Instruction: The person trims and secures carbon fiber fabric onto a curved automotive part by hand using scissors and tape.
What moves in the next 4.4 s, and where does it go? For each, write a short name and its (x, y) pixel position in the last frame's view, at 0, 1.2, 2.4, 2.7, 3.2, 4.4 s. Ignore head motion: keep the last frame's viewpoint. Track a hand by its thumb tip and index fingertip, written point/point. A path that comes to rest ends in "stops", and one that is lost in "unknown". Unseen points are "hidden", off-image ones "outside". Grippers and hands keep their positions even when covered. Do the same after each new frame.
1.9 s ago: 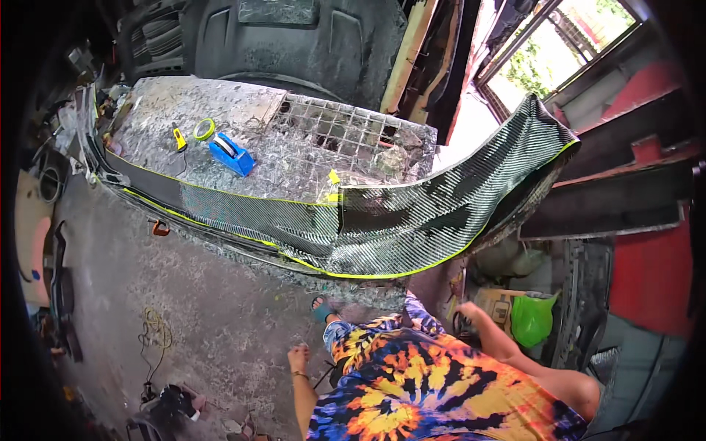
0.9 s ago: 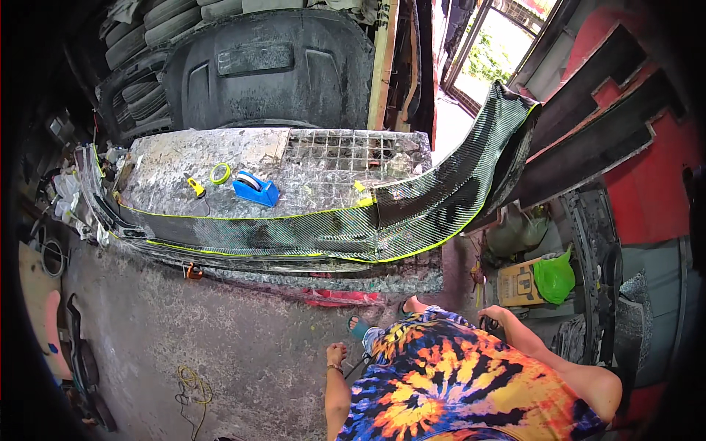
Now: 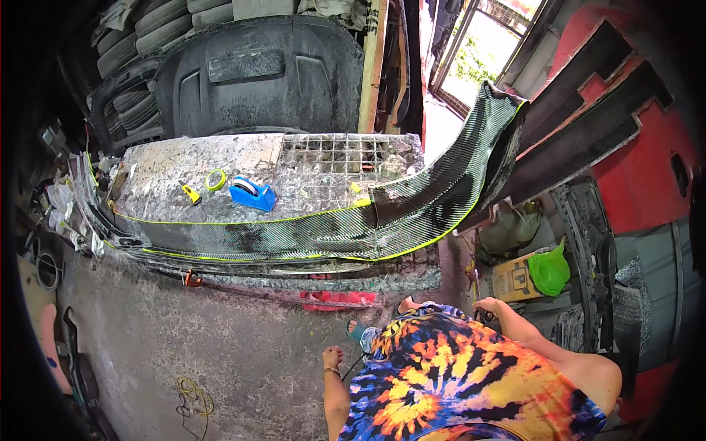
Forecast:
black-handled scissors: (481, 309) (477, 246) (410, 108) (421, 107) (426, 103) (346, 170)
left hand: (336, 344)/(339, 346) (394, 320)/(391, 323) (486, 254)/(485, 256) (491, 235)/(489, 236) (525, 187)/(519, 198) (489, 105)/(491, 110)
right hand: (478, 329)/(477, 309) (479, 242)/(478, 246) (429, 109)/(415, 112) (442, 91)/(433, 102) (428, 74)/(428, 94) (332, 162)/(333, 169)

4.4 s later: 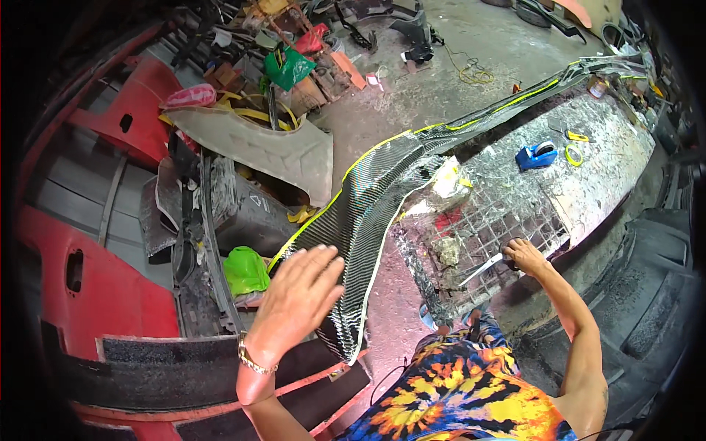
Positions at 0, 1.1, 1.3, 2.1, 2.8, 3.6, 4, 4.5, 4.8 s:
black-handled scissors: (493, 261) (510, 224) (516, 221) (507, 213) stops
yellow-edged carbon fiber fabric sheet: (355, 220) (355, 220) (355, 220) (355, 220) (355, 220) (371, 188) (370, 190) stops
left hand: (338, 293)/(336, 263) (400, 285)/(387, 262) (447, 304)/(441, 276) (415, 228)/(396, 206) (426, 216)/(396, 197) (417, 187)/(410, 178) (412, 192)/(407, 181) stops
right hand: (511, 257)/(505, 252) (534, 233)/(523, 217) (538, 233)/(529, 216) (457, 200)/(442, 181) (460, 186)/(458, 199) (446, 191)/(450, 206) (418, 185)/(426, 192) (419, 190)/(433, 198) (432, 197)/(439, 205)

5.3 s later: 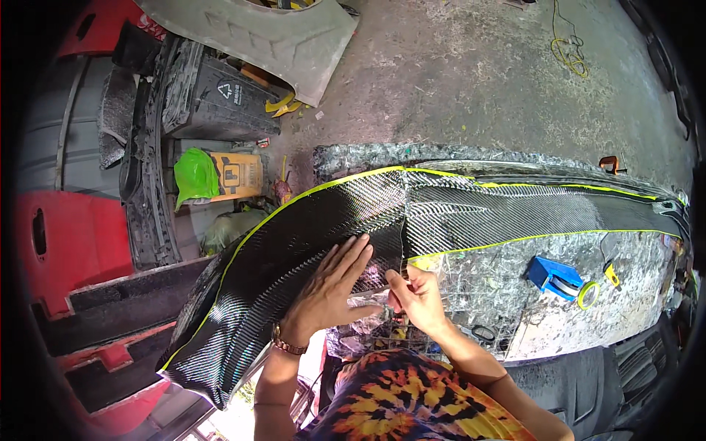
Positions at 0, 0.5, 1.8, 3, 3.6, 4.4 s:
yellow-edged carbon fiber fabric sheet: (287, 254) (284, 257) (272, 267) (285, 249) (281, 252) (279, 256)
left hand: (370, 293)/(367, 246) (353, 296)/(354, 252) (282, 316)/(278, 297) (353, 290)/(365, 237) (348, 291)/(368, 241) (370, 307)/(365, 236)
right hand: (386, 273)/(391, 291) (383, 276)/(386, 287) (362, 266)/(362, 287) (366, 275)/(381, 292) (393, 268)/(399, 294) (397, 263)/(402, 283)

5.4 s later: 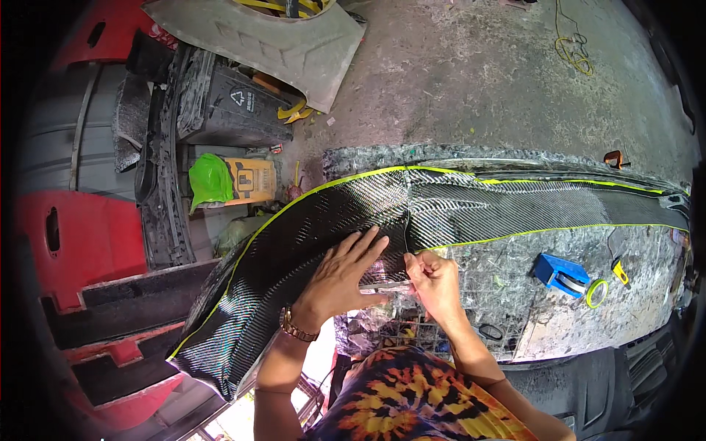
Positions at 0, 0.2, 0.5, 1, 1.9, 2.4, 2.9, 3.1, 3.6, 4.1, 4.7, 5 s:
right hand: (408, 256)/(412, 275) (427, 260)/(427, 258) (431, 271)/(432, 264) (389, 277)/(405, 289) (380, 283)/(397, 291) (384, 283)/(400, 291) (415, 271)/(409, 248) (410, 268)/(400, 253) (414, 273)/(402, 249) (426, 266)/(403, 242) (391, 174)/(385, 165) (387, 183)/(387, 175)

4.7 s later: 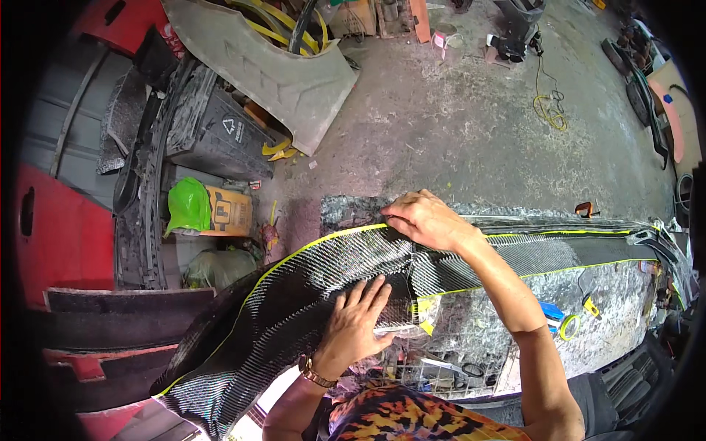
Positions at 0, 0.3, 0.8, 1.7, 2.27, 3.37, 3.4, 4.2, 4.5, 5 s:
yellow-edged carbon fiber fabric sheet: (292, 298) (297, 300) (288, 307) (294, 299) (289, 298) (288, 291) (288, 292) (270, 292) stops
left hand: (389, 332)/(386, 285) (393, 329)/(388, 282) (393, 331)/(388, 282) (392, 330)/(388, 279) (367, 339)/(358, 288) (359, 338)/(351, 288) (359, 339)/(350, 289) (395, 395)/(394, 363) (380, 383)/(375, 378) (373, 372)/(368, 377)
right hand: (394, 223)/(388, 213) (391, 231)/(391, 223) (402, 267)/(401, 256) (402, 316)/(396, 270) (400, 316)/(398, 272) (402, 322)/(385, 268) (415, 316)/(399, 262) (404, 417)/(361, 378) (390, 419)/(355, 388) (383, 417)/(354, 389)

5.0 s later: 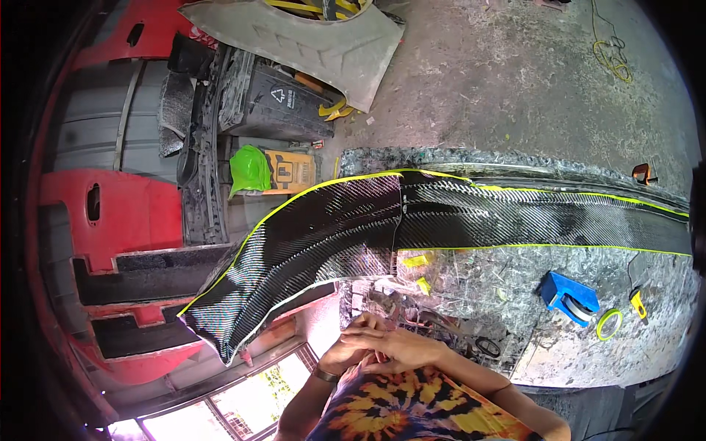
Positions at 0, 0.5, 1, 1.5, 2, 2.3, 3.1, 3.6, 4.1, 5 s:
left hand: (371, 327)/(369, 331) (373, 332)/(373, 332) (328, 306)/(315, 282) (326, 284)/(307, 257) (322, 282)/(307, 255) (302, 284)/(298, 259) (303, 288)/(292, 265) (309, 287)/(296, 261) (311, 288)/(294, 262) (298, 318)/(274, 288)
right hand: (365, 373)/(343, 337) (365, 368)/(345, 334) (331, 295)/(323, 264) (315, 289)/(316, 251) (316, 287)/(316, 249) (315, 288)/(315, 250) (315, 287)/(317, 248) (315, 283)/(317, 246) (302, 294)/(301, 255) (297, 295)/(299, 257)

